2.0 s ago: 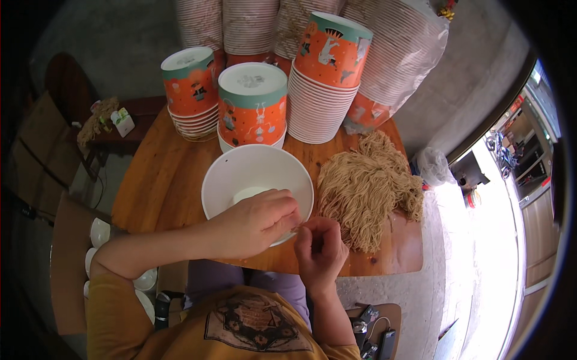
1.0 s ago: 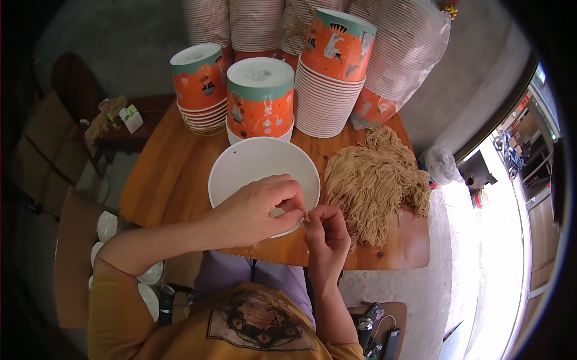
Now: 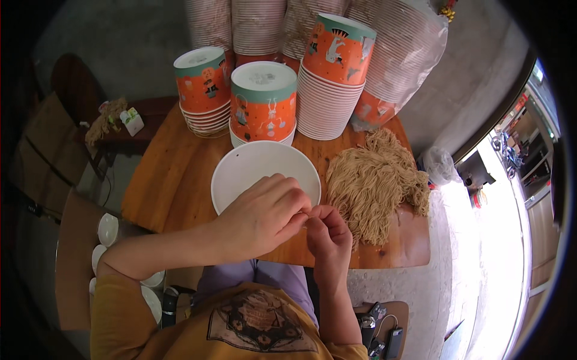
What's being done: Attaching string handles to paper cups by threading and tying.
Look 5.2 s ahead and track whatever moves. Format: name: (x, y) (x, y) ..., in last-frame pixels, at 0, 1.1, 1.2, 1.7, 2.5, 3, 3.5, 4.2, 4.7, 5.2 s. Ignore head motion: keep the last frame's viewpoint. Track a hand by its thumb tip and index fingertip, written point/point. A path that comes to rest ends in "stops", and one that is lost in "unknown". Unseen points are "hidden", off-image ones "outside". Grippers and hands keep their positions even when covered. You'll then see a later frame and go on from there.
left hand: (299, 219)/(303, 209) (310, 208)/(305, 212) (307, 209)/(303, 210) (305, 216)/(306, 205) (303, 195)/(300, 195) (304, 207)/(301, 200) (306, 214)/(302, 209) (305, 215)/(303, 207) (306, 216)/(304, 206) (303, 217)/(302, 212)
right hand: (312, 218)/(310, 216) (316, 215)/(313, 215) (317, 214)/(311, 215) (317, 214)/(311, 214) (313, 213)/(310, 212) (313, 212)/(310, 212) (315, 212)/(312, 211) (312, 217)/(327, 212) (314, 217)/(324, 216) (313, 216)/(320, 214)

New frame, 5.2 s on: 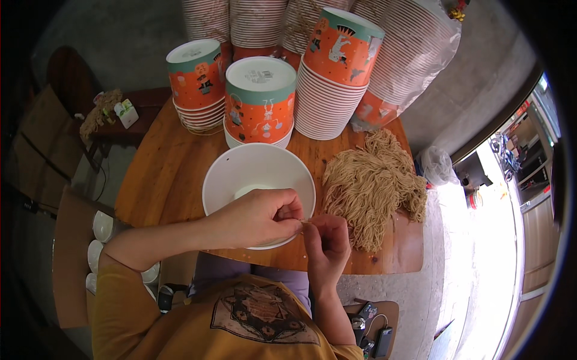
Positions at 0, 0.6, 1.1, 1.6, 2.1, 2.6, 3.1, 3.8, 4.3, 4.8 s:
right hand: (307, 225)/(314, 223) (308, 230)/(319, 227) (307, 235)/(312, 233) (306, 231)/(311, 228) (317, 230)/(320, 229) (317, 233)/(315, 228) (312, 233)/(315, 237) (319, 233)/(317, 237) (320, 228)/(312, 233) (315, 229)/(313, 234)

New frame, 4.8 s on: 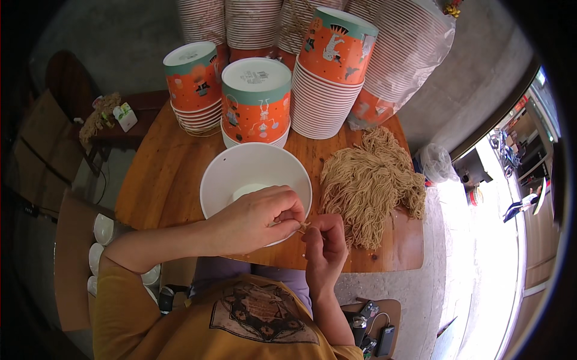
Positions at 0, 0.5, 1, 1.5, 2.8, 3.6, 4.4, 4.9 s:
piece of tan string: (304, 226) (303, 225) (305, 225) (304, 224) (285, 235) (248, 218) (256, 201) (257, 200)
left hand: (295, 228)/(293, 218) (296, 227)/(295, 216) (296, 225)/(293, 215) (296, 225)/(295, 216) (273, 228)/(275, 220) (226, 227)/(227, 220) (247, 219)/(236, 216) (250, 211)/(244, 213)
right hand: (312, 227)/(311, 232) (314, 226)/(311, 231) (320, 225)/(315, 229) (306, 227)/(313, 228) (288, 240)/(294, 236) (253, 204)/(258, 201) (261, 192)/(268, 192) (264, 191)/(268, 195)

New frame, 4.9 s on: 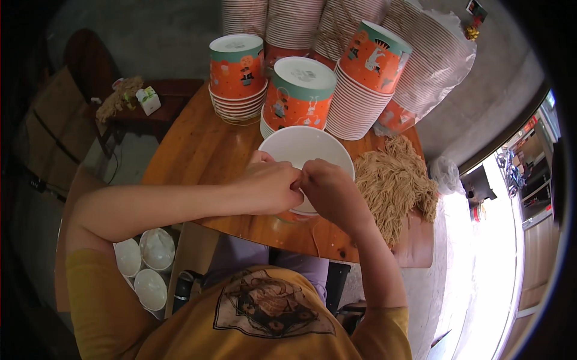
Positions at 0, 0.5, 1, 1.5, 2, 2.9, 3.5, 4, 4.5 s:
paper cup with white interior: (305, 164) (306, 163) (303, 170) (303, 181) (305, 185) (282, 163) stops
piece of tan string: (300, 187) (297, 195) (299, 185) (291, 192) (291, 184) (320, 153) (325, 158) (326, 156) (325, 167)
left hand: (294, 197)/(286, 199) (283, 214)/(292, 197) (287, 217)/(283, 206) (268, 217)/(273, 211) (262, 213)/(262, 211) (264, 154)/(282, 132) (332, 226)/(333, 214) (302, 236)/(291, 244) (302, 226)/(291, 224)
right hand: (306, 179)/(309, 184) (298, 176)/(306, 177) (303, 175)/(310, 175) (294, 182)/(303, 180) (292, 184)/(301, 183) (381, 153)/(368, 147) (372, 161)/(361, 150) (351, 191)/(349, 181) (309, 230)/(313, 224)

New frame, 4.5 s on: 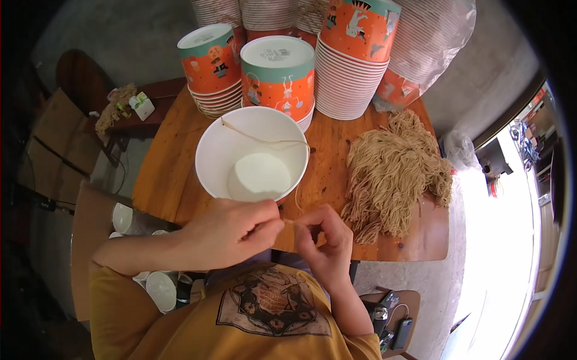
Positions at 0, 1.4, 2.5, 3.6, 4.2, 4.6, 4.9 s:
piece of tan string: (305, 157) (310, 146) (291, 148) (237, 153) (244, 156) stops
left hand: (278, 230)/(266, 228) (281, 187)/(281, 184) (295, 179)/(300, 178) (302, 187)/(307, 192) (291, 196)/(301, 180) (288, 197)/(291, 186) (288, 191)/(287, 184)
right hand: (294, 230)/(297, 224) (289, 197)/(299, 199) (307, 189)/(307, 177) (297, 205)/(304, 200) (303, 199)/(310, 189) (302, 196)/(310, 192) (301, 198)/(309, 194)

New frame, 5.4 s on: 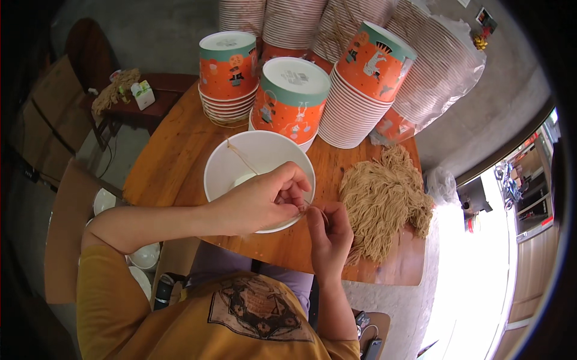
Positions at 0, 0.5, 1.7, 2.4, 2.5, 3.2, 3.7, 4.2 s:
paper cup with white interior: (259, 173) (259, 173) (259, 173) (259, 173) (259, 173) (258, 182) (272, 169) (277, 169)
piece of tan string: (253, 170) (254, 169) (259, 170) (266, 173) (271, 171) (279, 182) (278, 156) (289, 152)
left hand: (298, 213)/(304, 193) (300, 211)/(304, 189) (291, 211)/(291, 207) (292, 211)/(288, 206) (288, 208)/(285, 204) (261, 243)/(258, 232) (263, 199)/(253, 195) (258, 216)/(251, 210)
right hand: (310, 211)/(315, 212) (309, 218)/(313, 207) (315, 215)/(319, 212) (311, 219)/(317, 217) (313, 222)/(318, 220) (302, 196)/(306, 192) (273, 186)/(278, 188) (279, 175)/(288, 179)

